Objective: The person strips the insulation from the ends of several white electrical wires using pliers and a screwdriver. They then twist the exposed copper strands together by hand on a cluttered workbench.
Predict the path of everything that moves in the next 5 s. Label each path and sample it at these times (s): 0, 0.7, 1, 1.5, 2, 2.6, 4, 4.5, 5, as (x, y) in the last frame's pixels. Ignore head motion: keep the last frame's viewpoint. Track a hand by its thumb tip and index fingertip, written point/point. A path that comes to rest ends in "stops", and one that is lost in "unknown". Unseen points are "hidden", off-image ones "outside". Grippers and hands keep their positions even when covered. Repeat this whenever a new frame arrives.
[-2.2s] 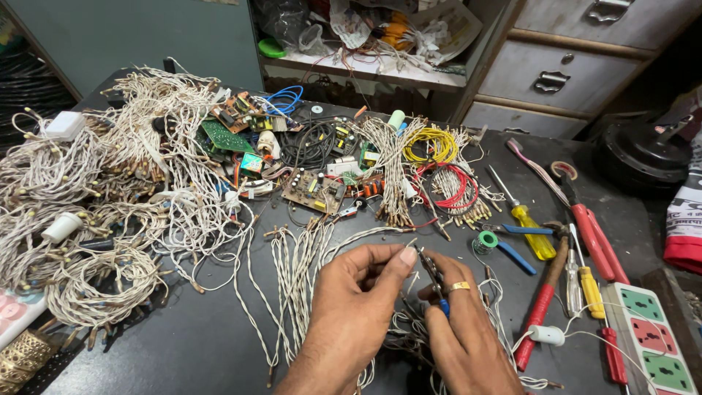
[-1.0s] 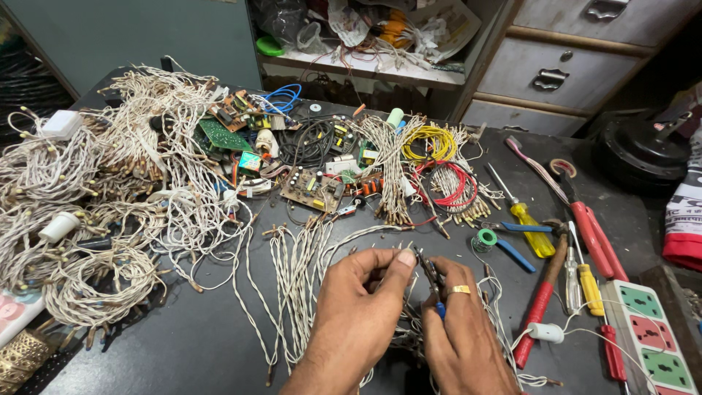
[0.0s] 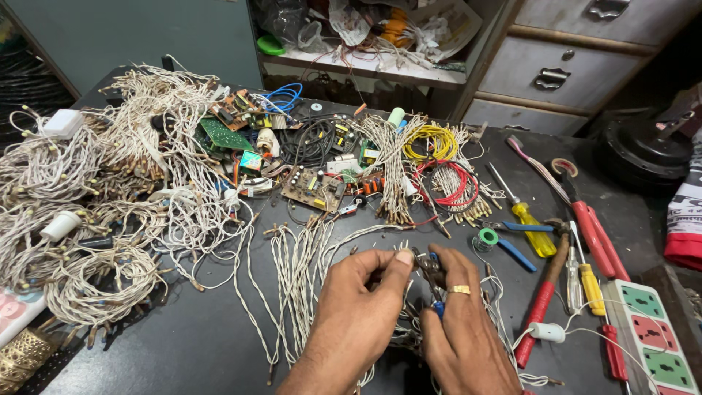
left hand: (407, 256)/(406, 274) (409, 256)/(409, 269) (400, 251)/(402, 260) (403, 250)/(403, 263) (406, 249)/(402, 263) (405, 250)/(399, 263) (407, 254)/(399, 257) (412, 263)/(404, 257) (410, 266)/(404, 264)
right hand: (432, 311)/(438, 241) (432, 308)/(437, 255) (442, 304)/(440, 246) (435, 309)/(433, 254) (435, 309)/(434, 260) (433, 307)/(435, 268) (437, 338)/(429, 302) (435, 336)/(433, 308) (431, 331)/(428, 305)

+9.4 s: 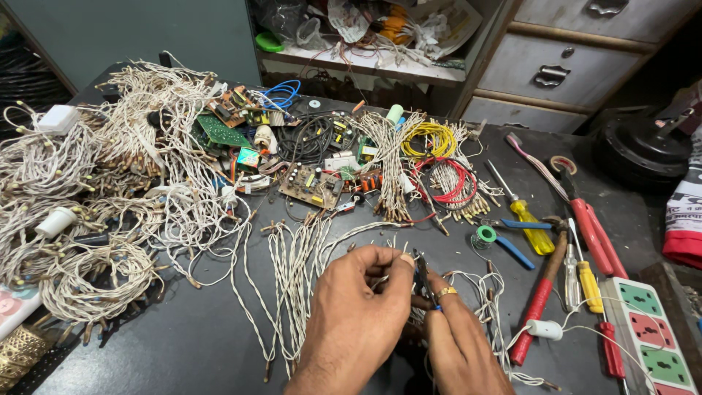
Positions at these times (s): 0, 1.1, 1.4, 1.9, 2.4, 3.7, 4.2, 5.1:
blue-handled cutting pliers: (426, 291) (426, 292) (424, 291) (424, 291) (426, 291) (432, 291) (432, 293) (513, 254)
right hand: (440, 332)/(431, 304) (432, 328)/(430, 309) (429, 329)/(428, 303) (426, 332)/(426, 313) (426, 324)/(424, 300) (426, 340)/(416, 303) (429, 337)/(422, 314) (491, 282)/(476, 260)

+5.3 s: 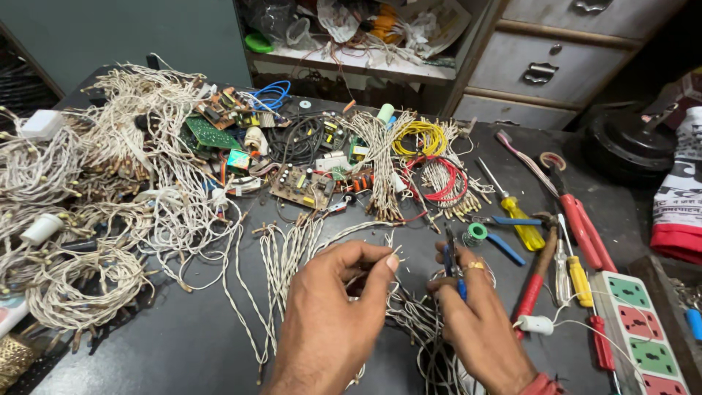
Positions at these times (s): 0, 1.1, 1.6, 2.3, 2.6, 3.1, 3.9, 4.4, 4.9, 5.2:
blue-handled cutting pliers: (454, 269) (428, 291) (429, 288) (428, 291) (429, 291) (426, 292) (426, 288) (432, 286) (487, 259) (459, 262)
right hand: (449, 292)/(448, 256) (426, 313)/(430, 244) (426, 330)/(419, 303) (430, 315)/(431, 258) (429, 314)/(424, 280) (424, 324)/(418, 304) (426, 308)/(420, 283) (434, 308)/(435, 279) (483, 278)/(472, 259) (453, 268)/(472, 242)

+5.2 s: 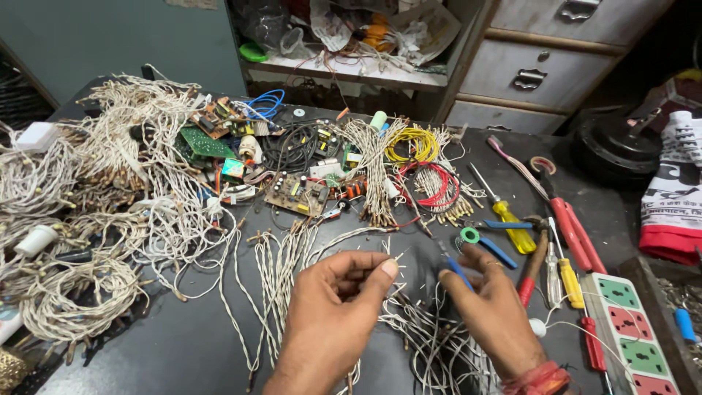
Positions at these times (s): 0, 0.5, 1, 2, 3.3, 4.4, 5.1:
blue-handled cutting pliers: (453, 267) (423, 261) stops
twisted white wire: (385, 272) (393, 274) (391, 281) (394, 284) (407, 276) stops
left hand: (393, 267)/(392, 267) (392, 264)/(402, 265) (390, 265)/(401, 267) (390, 265)/(401, 267) (398, 275)/(393, 262) (406, 274)/(403, 268) (403, 275)/(406, 279)
right hand: (447, 273)/(466, 247) (435, 280)/(417, 269) (405, 301)/(404, 275) (422, 284)/(416, 275) (421, 283)/(423, 275) (419, 284)/(417, 278) (417, 289)/(414, 280)

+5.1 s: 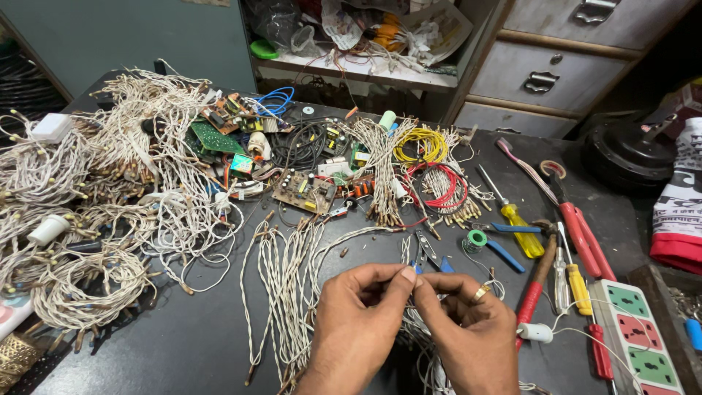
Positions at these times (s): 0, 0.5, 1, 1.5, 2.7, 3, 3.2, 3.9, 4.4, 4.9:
twisted white wire: (414, 280) (414, 279) (418, 279) (412, 277) (385, 277) (395, 277) (399, 278) (398, 276) (400, 276) (396, 271)
clear-handled tester screwdriver: (560, 281) (560, 281) (560, 281) (560, 281) (556, 282) (560, 257) (615, 226) (489, 261) (482, 264) (478, 264)
left hand: (408, 274)/(411, 279) (407, 273)/(412, 277) (412, 274)/(415, 277) (408, 270)/(411, 274) (391, 266)/(387, 270) (396, 269)/(392, 264) (402, 266)/(393, 266) (402, 265)/(392, 272) (402, 265)/(392, 274) (398, 263)/(388, 266)
right hand: (422, 289)/(419, 281) (420, 293)/(419, 283) (422, 293)/(424, 281) (414, 295)/(417, 278) (562, 285)/(578, 292) (565, 277)/(586, 282) (615, 236)/(627, 239) (533, 259)/(544, 240) (523, 264)/(533, 247) (519, 265)/(529, 251)

